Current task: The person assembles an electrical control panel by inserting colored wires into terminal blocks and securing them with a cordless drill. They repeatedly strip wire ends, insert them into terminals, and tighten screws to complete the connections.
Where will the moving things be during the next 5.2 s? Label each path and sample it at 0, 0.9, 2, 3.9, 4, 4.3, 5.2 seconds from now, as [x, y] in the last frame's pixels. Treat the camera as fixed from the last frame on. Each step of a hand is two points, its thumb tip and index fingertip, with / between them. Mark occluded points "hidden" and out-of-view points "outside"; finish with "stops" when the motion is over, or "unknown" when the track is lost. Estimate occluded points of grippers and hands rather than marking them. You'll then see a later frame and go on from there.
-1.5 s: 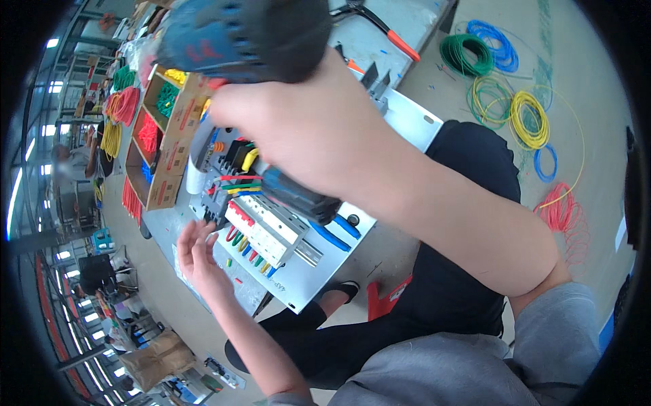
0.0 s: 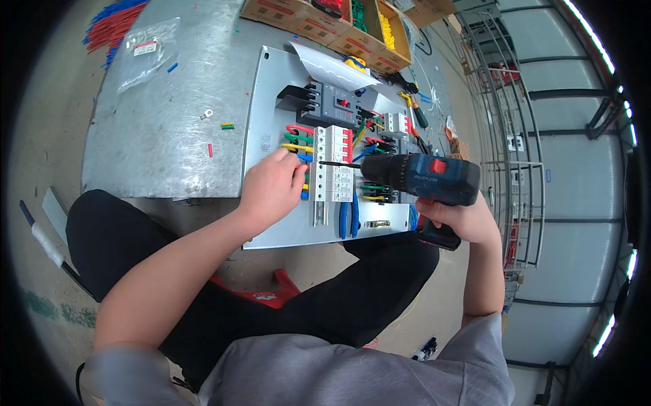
cordless drill: [427, 185] [405, 157] [445, 74] [236, 31] stops
left hand: [302, 168]/[294, 171] [303, 170]/[294, 173] [277, 170]/[282, 160] [274, 167]/[287, 168] [273, 166]/[286, 166] [278, 165]/[286, 163] [270, 163]/[282, 163]
right hand: [418, 209]/[421, 191] [407, 180]/[400, 154] [420, 101]/[426, 82] [295, 172]/[301, 132] [294, 171]/[300, 128] [296, 168]/[283, 98] [286, 166]/[265, 118]

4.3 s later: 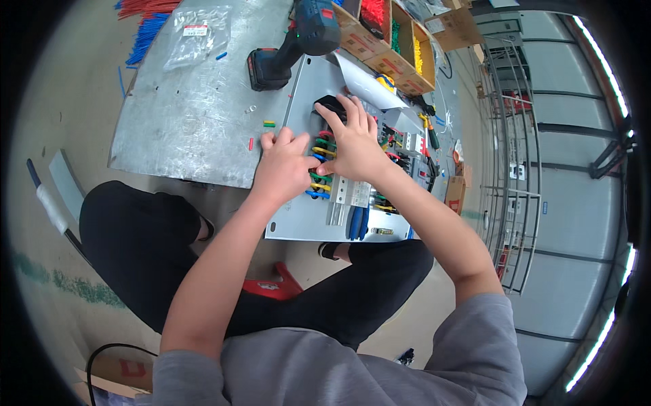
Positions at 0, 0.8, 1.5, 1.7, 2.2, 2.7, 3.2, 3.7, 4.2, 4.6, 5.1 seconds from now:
left hand: [306, 166]/[314, 166] [299, 163]/[309, 165] [277, 157]/[280, 156] [287, 151]/[282, 152] [285, 137]/[269, 153] [289, 134]/[271, 150] [300, 181]/[299, 171] [300, 180]/[293, 171] [294, 146]/[279, 163] [287, 148]/[278, 156] [287, 189]/[278, 187]
right hand: [322, 171]/[321, 106] [312, 168]/[301, 121] [354, 199]/[360, 176] [350, 200]/[355, 179] [338, 223]/[349, 191] [336, 227]/[353, 192] [336, 224]/[352, 190] [336, 218]/[353, 184] [335, 217]/[351, 183] [337, 217]/[349, 182] [340, 217]/[353, 180]

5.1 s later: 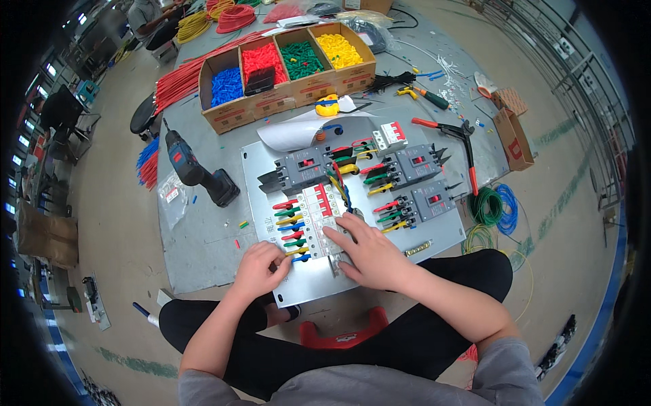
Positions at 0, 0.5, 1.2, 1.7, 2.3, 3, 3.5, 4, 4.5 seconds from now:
blue-handled pliers: hidden [362, 234] [369, 233] [473, 151] [462, 161] stops
left hand: [289, 261]/[280, 263] [293, 260]/[280, 264] [284, 253]/[273, 262] [282, 252]/[272, 261] [312, 295]/[302, 305] [300, 289]/[309, 280] [298, 286]/[304, 282] [288, 241]/[272, 225] [287, 238]/[274, 227]
right hand: [346, 263]/[328, 227] [365, 265]/[359, 240] [368, 250]/[380, 232] [472, 158]/[470, 166] [463, 165]/[467, 167] [456, 222]/[457, 229] [448, 231]/[456, 231] [455, 238]/[460, 238] [449, 245]/[452, 243]

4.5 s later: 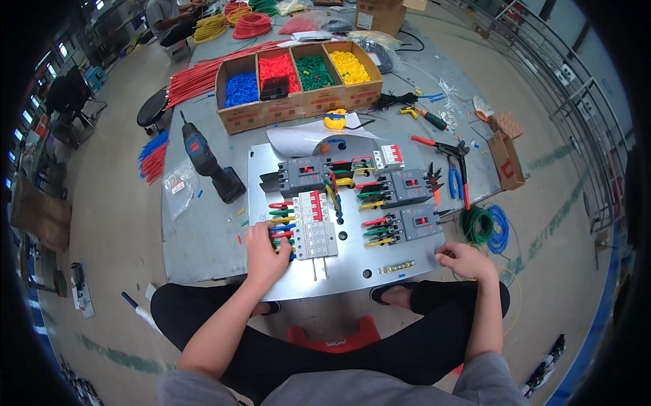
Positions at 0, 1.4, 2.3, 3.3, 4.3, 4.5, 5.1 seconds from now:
left hand: [283, 239]/[272, 228] [258, 240]/[259, 237] [281, 237]/[292, 234] [283, 244]/[291, 233] [285, 243]/[287, 229] [281, 243]/[286, 231] [264, 239]/[270, 240]
right hand: [437, 257]/[440, 256] [392, 279]/[399, 278] [291, 234]/[304, 224] [291, 229]/[297, 211] [293, 227]/[280, 220] [285, 225]/[276, 219] [348, 299]/[348, 299]

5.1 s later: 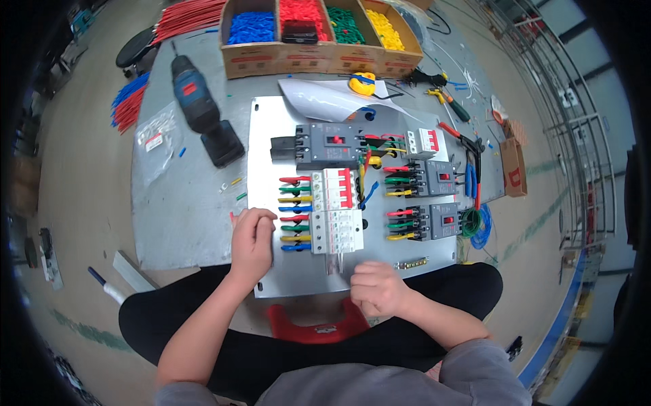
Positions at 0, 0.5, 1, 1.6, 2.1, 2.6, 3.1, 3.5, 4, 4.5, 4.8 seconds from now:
left hand: [266, 220]/[274, 222] [276, 230]/[273, 223] [277, 226]/[270, 223] [281, 241]/[276, 239] [259, 224]/[244, 238] [296, 200]/[277, 217] [343, 224]/[345, 193] [376, 268]/[381, 231] [382, 235]/[370, 198] stops
right hand: [363, 297]/[365, 298] [366, 294]/[364, 295] [364, 296]/[360, 296] [360, 291]/[357, 292] [346, 292]/[345, 290] [403, 217]/[400, 206] [368, 189]/[372, 186] [392, 202]/[395, 196] [387, 200]/[398, 192] [377, 198]/[389, 195] [373, 200]/[386, 193]

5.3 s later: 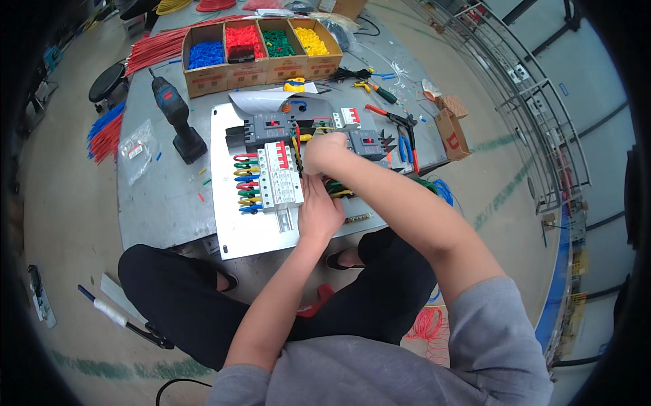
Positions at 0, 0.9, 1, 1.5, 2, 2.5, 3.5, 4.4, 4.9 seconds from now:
short blue wire: hidden hidden hidden [333, 167] [324, 166] [323, 168] [322, 172] [313, 168] [308, 168]
left hand: [332, 199]/[312, 171] [336, 199]/[312, 171] [338, 199]/[312, 171] [346, 198]/[317, 168] [340, 198]/[309, 169] [338, 202]/[310, 169] [334, 204]/[323, 188] [337, 206]/[328, 193] [338, 206]/[328, 193]
right hand: [317, 175]/[323, 167] [325, 175]/[336, 173] [325, 175]/[336, 173] [341, 173]/[333, 162] [332, 165]/[324, 160] [300, 170]/[299, 172] [329, 175]/[324, 169] [303, 172]/[310, 168] [316, 173]/[310, 172]

